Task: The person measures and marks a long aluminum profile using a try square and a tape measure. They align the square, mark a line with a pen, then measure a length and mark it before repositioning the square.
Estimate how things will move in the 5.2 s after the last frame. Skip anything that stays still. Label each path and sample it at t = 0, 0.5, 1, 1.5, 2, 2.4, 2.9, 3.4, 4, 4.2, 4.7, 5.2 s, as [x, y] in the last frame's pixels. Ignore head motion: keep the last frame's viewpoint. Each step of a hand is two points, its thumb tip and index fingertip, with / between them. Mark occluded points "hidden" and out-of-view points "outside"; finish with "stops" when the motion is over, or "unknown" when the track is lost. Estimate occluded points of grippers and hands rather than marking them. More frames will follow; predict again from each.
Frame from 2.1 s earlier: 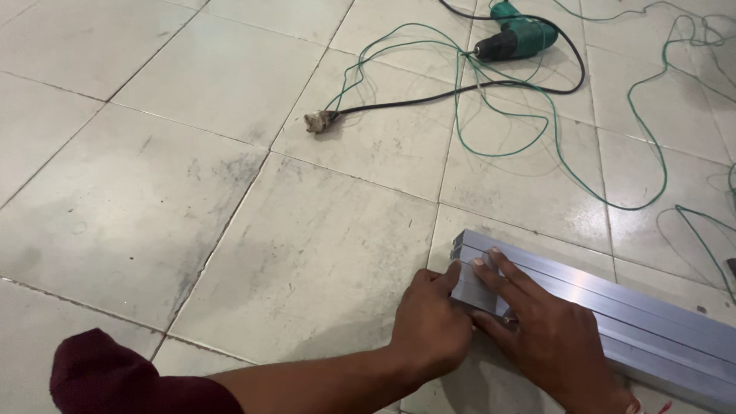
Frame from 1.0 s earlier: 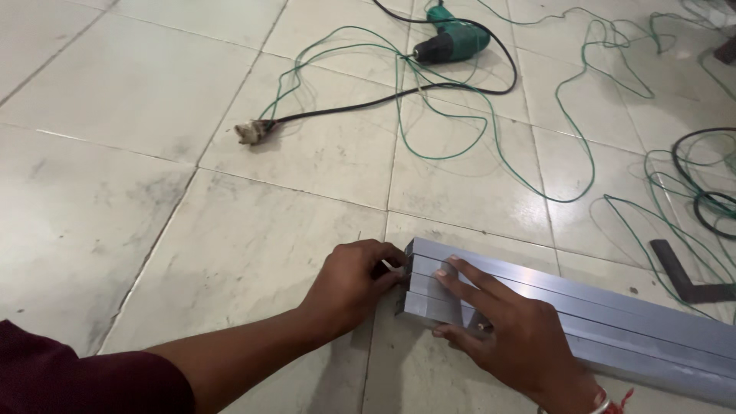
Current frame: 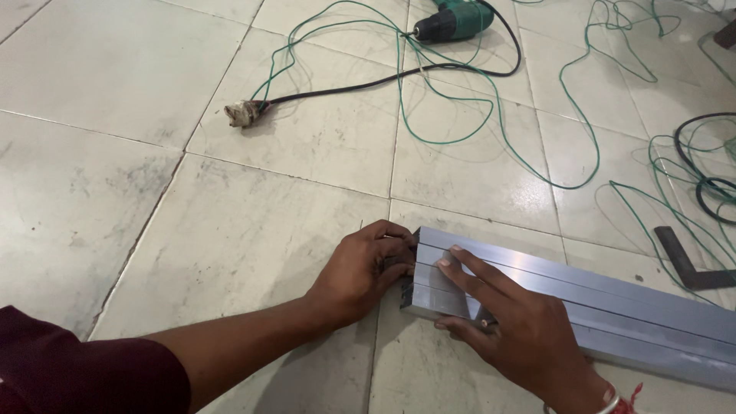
bundle of long aluminum profiles: [587, 313] [594, 310] [585, 304] [569, 295] [572, 297] [570, 301] [570, 300] [568, 300] [569, 299] [568, 300] [574, 298] [576, 299]
marking pen: [486, 324] [487, 316] [491, 321] [506, 330] [503, 341] stops
left hand: [405, 268]/[412, 262] [407, 261]/[411, 257] [410, 262]/[416, 256] [395, 275]/[404, 263] [416, 302]/[414, 273] [415, 293]/[412, 284] [416, 295]/[411, 285] [418, 293]/[413, 279] [420, 283]/[414, 260] [423, 289]/[413, 264] [464, 336]/[405, 257] [460, 328]/[403, 263]
right hand: [435, 331]/[442, 257] [438, 322]/[443, 251] [440, 324]/[444, 254] [452, 318]/[452, 278] [452, 323]/[449, 284] [453, 318]/[452, 290] [453, 321]/[453, 293] [453, 320]/[452, 290] [453, 321]/[451, 286] stops

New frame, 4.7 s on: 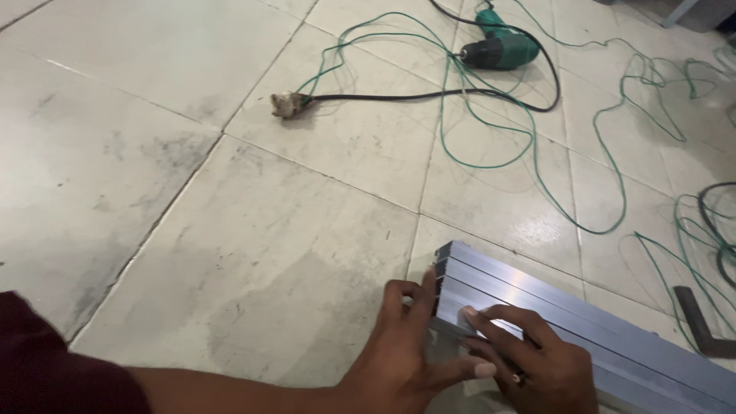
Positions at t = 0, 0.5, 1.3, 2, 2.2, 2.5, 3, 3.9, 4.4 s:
bundle of long aluminum profiles: [604, 347] [607, 348] [623, 357] [636, 354] [636, 352] [632, 350] [634, 350] [644, 364] [634, 360]
marking pen: [517, 378] [515, 378] [516, 377] [520, 271] [507, 275] [493, 280] [487, 279] hidden hidden
left hand: [485, 368]/[426, 276] [481, 359]/[422, 281] [464, 338]/[427, 275] [453, 293]/[436, 253] [453, 288]/[432, 258] [454, 289]/[437, 255] [452, 290]/[434, 261] [465, 324]/[433, 254] [432, 354]/[449, 234]
right hand: [478, 349]/[470, 313] [473, 350]/[468, 312] [465, 351]/[468, 316] [478, 265]/[478, 252] [478, 268]/[473, 244] [475, 268]/[472, 243] [472, 269]/[471, 247] [469, 353]/[502, 256] [461, 343]/[495, 253]

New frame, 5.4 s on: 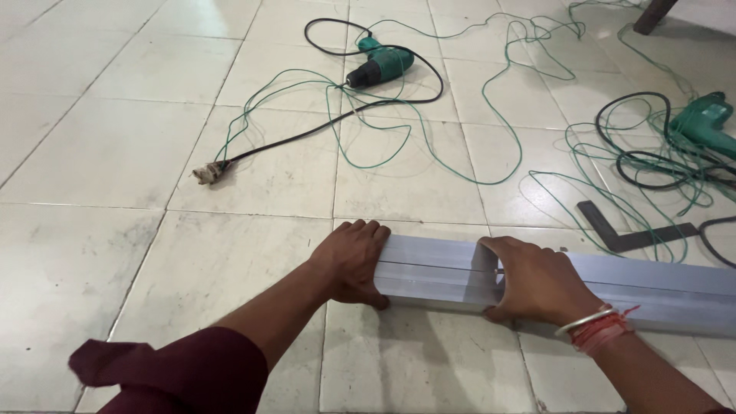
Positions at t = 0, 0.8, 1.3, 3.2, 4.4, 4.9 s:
bundle of long aluminum profiles: [592, 287] [585, 285] [569, 286] stops
dark metal try square: [608, 235] [608, 235] [602, 225] hidden [455, 289] [459, 290]
marking pen: [499, 271] [499, 271] hidden hidden [549, 342] [552, 348]
left hand: [383, 307]/[377, 237] [446, 314]/[432, 237] [450, 315]/[433, 239] [451, 312]/[433, 236] [443, 309]/[429, 235] [443, 310]/[438, 241]
right hand: [493, 320]/[487, 243] [489, 320]/[487, 245] [586, 227]/[599, 220] unknown

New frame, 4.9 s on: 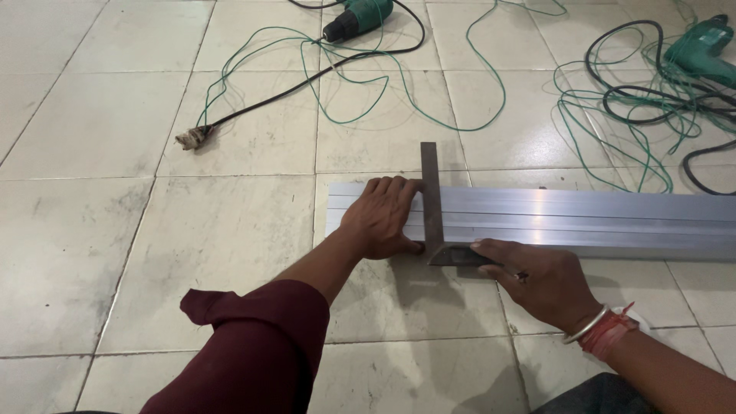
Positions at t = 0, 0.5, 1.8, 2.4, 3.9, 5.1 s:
dark metal try square: [434, 230] [429, 229] [430, 228] [431, 233] [440, 281] [435, 283]
left hand: [423, 252]/[416, 188] [426, 252]/[418, 190] [423, 253]/[419, 196] [422, 257]/[417, 201] [432, 306]/[425, 245] [431, 309]/[422, 247]
right hand: [481, 272]/[476, 243] [474, 271]/[475, 244] [438, 283]/[437, 201] [456, 289]/[442, 194] [456, 336]/[455, 251] [463, 352]/[460, 265]

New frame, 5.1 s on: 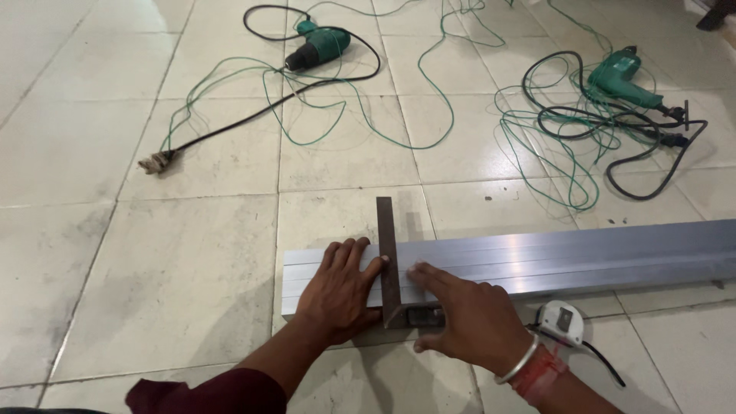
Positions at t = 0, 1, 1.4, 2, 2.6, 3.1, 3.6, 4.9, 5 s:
dark metal try square: [391, 289] [393, 288] [393, 288] [396, 285] [396, 283] [394, 268] stops
left hand: [390, 314]/[379, 256] [385, 316]/[380, 257] [385, 315]/[383, 253] [389, 311]/[381, 261] [386, 307]/[385, 257] [383, 293]/[385, 243] [384, 291]/[382, 239] [383, 293]/[379, 245] [384, 293]/[379, 245]
right hand: [418, 352]/[412, 270] [439, 336]/[405, 302] [439, 330]/[405, 298] [443, 326]/[410, 300] [434, 326]/[406, 296] [427, 311]/[406, 283] [452, 309]/[416, 286] [446, 308]/[452, 281] [446, 308]/[451, 281]

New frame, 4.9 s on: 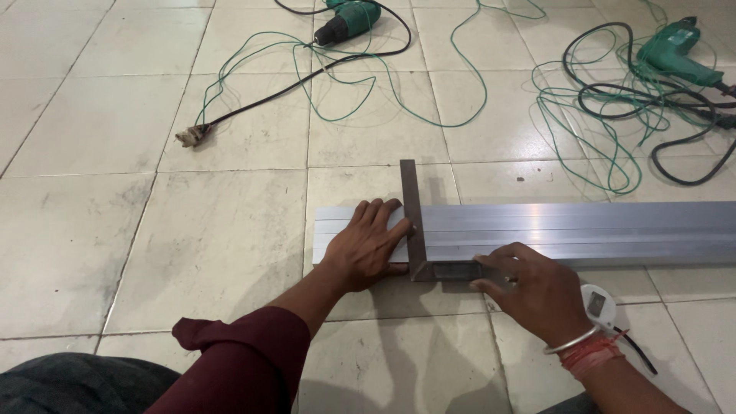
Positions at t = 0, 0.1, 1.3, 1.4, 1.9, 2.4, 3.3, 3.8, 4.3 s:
marking pen: hidden hidden hidden hidden hidden [501, 233] [450, 208] stops
right hand: [473, 286]/[480, 260] [472, 287]/[479, 261] [471, 283]/[479, 262] [471, 284]/[479, 261] [471, 285]/[477, 259] [513, 208]/[482, 225] [437, 203]/[437, 200] stops

